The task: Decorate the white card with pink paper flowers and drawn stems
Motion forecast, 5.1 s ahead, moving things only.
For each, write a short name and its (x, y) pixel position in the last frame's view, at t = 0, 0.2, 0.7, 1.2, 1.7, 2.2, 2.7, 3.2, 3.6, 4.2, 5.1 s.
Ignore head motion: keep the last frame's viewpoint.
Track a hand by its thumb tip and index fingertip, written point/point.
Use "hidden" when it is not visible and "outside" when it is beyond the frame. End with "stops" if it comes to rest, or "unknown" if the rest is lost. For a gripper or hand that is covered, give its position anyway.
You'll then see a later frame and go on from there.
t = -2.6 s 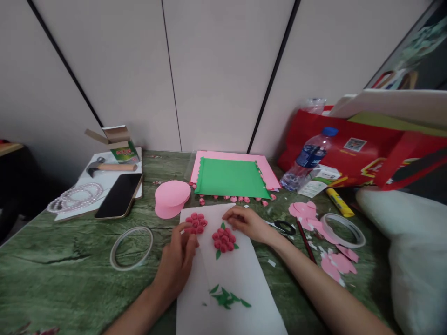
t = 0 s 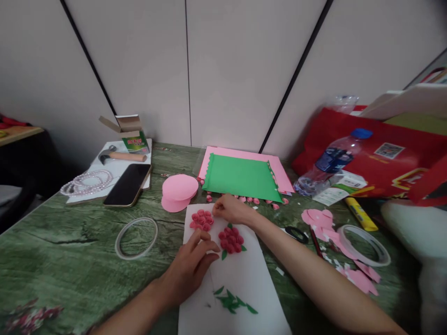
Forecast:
left hand: (212, 254)/(219, 254) (213, 256)/(220, 254) (213, 255)/(220, 255) (180, 216)/(194, 221) (179, 217)/(194, 219) (180, 218)/(197, 216) (212, 257)/(218, 246) stops
right hand: (218, 214)/(219, 221) (219, 215)/(219, 221) (216, 216)/(218, 222) (212, 209)/(209, 208) (195, 223)/(195, 220) (194, 218)/(200, 224) (205, 199)/(206, 201) (198, 207)/(198, 210) (198, 210)/(198, 214) (197, 210)/(196, 215) unknown

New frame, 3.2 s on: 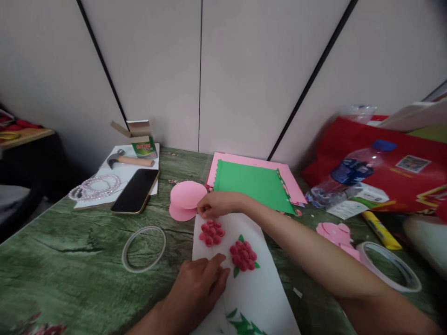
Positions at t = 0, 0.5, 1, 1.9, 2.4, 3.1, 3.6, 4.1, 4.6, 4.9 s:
left hand: (225, 271)/(229, 259) (226, 273)/(228, 260) (226, 274)/(228, 261) (226, 273)/(228, 260) (226, 274)/(228, 259) (226, 274)/(229, 260) (219, 265)/(225, 255) (184, 226)/(212, 226) (178, 229)/(216, 237) (181, 230)/(220, 237)

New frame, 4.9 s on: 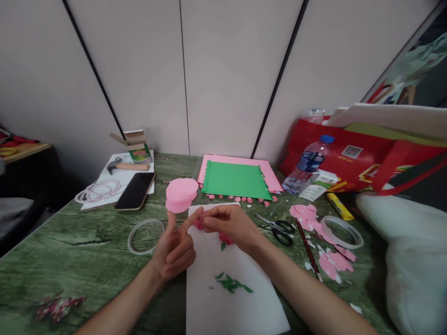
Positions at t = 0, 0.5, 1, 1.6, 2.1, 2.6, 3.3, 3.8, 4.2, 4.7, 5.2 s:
left hand: (176, 214)/(204, 212) (177, 215)/(207, 214) (197, 232)/(202, 225) (199, 253)/(214, 241) (194, 242)/(201, 237) (190, 233)/(193, 235) (193, 237)/(194, 242) (190, 228)/(192, 233) (194, 228)/(192, 233) (193, 228)/(199, 229) (189, 227)/(193, 230)
right hand: (202, 220)/(200, 218) (203, 218)/(202, 222) (208, 222)/(212, 231) (209, 234)/(215, 244) (220, 213)/(218, 223) (200, 224)/(194, 227) (196, 218)/(193, 219) (200, 211)/(202, 216) (214, 206)/(217, 213) (220, 208)/(223, 216) (222, 210)/(224, 217)

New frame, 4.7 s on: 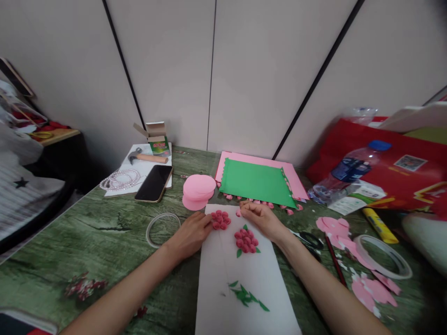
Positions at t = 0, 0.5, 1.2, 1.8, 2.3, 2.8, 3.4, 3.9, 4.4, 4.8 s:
left hand: (210, 227)/(215, 228) (206, 226)/(210, 229) (210, 226)/(211, 234) (214, 224)/(212, 229) (212, 222)/(210, 228) (210, 222)/(209, 226) (211, 229)/(214, 228) (205, 231)/(206, 233) (206, 241)/(207, 243) (208, 242)/(207, 246)
right hand: (241, 210)/(243, 219) (243, 212)/(243, 219) (244, 213)/(245, 218) (244, 213)/(245, 218) (244, 214)/(244, 219) (244, 214)/(245, 220) (243, 215)/(245, 220) (236, 214)/(239, 221) (209, 221)/(213, 228) (210, 222)/(217, 231)

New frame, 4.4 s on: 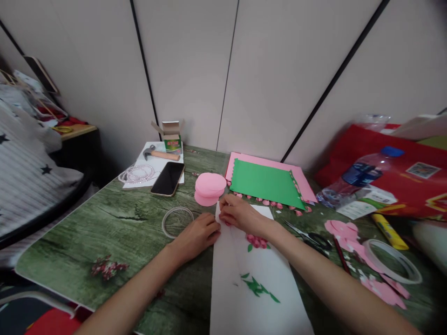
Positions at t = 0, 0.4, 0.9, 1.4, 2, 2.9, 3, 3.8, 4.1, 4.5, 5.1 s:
thin white tape roll: (177, 222) (177, 222) (177, 222) (177, 222) (177, 222) (177, 220) (179, 219) (205, 192) (228, 178) (228, 187) (233, 191)
black-handled scissors: (310, 239) (310, 239) (310, 239) (310, 239) (310, 239) (310, 239) (310, 239) (309, 239) (305, 229) (289, 200) (270, 201)
left hand: (219, 233)/(219, 235) (221, 234)/(219, 238) (219, 228)/(227, 219) (221, 228)/(228, 217) (222, 228)/(228, 215) (203, 217)/(206, 216) (190, 216)/(195, 215) (206, 200)/(205, 201) (231, 196)/(229, 191) (222, 197)/(224, 205) (230, 204)/(231, 205)
right hand: (222, 215)/(225, 221) (223, 216)/(229, 224) (233, 219)/(227, 224) (238, 230)/(226, 223) (249, 232)/(237, 222) (238, 271)/(227, 249) (219, 264)/(217, 237) (316, 244)/(303, 236) (315, 234)/(304, 220) (276, 208)/(273, 189) (261, 208)/(257, 193)

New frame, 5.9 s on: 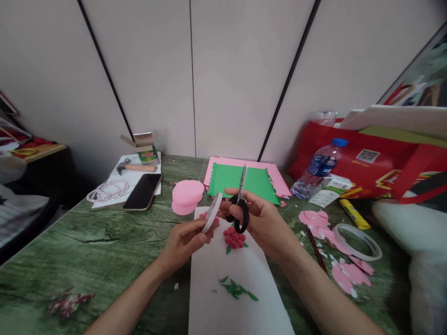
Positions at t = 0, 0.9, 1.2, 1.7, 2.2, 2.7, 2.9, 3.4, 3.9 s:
thin white tape roll: (212, 213) (216, 219) (216, 215) (185, 198) (189, 201) (205, 212) (207, 211) stops
black-handled scissors: (240, 199) (240, 201) (238, 204) (244, 205) (238, 213) (229, 205) (233, 203) (237, 198) (239, 197)
left hand: (210, 234)/(217, 237) (210, 237)/(210, 248) (205, 230)/(209, 239) (182, 207)/(182, 221) (185, 212)/(183, 224) (194, 219)/(194, 235) (198, 222)/(198, 236) (198, 229)/(203, 238) (202, 223)/(204, 231)
right hand: (231, 206)/(225, 192) (231, 205)/(228, 195) (226, 211)/(222, 197) (234, 216)/(229, 197) (237, 224)/(224, 215) (223, 213)/(215, 197) (230, 204)/(219, 192) (235, 200)/(223, 192) (236, 201)/(225, 192)

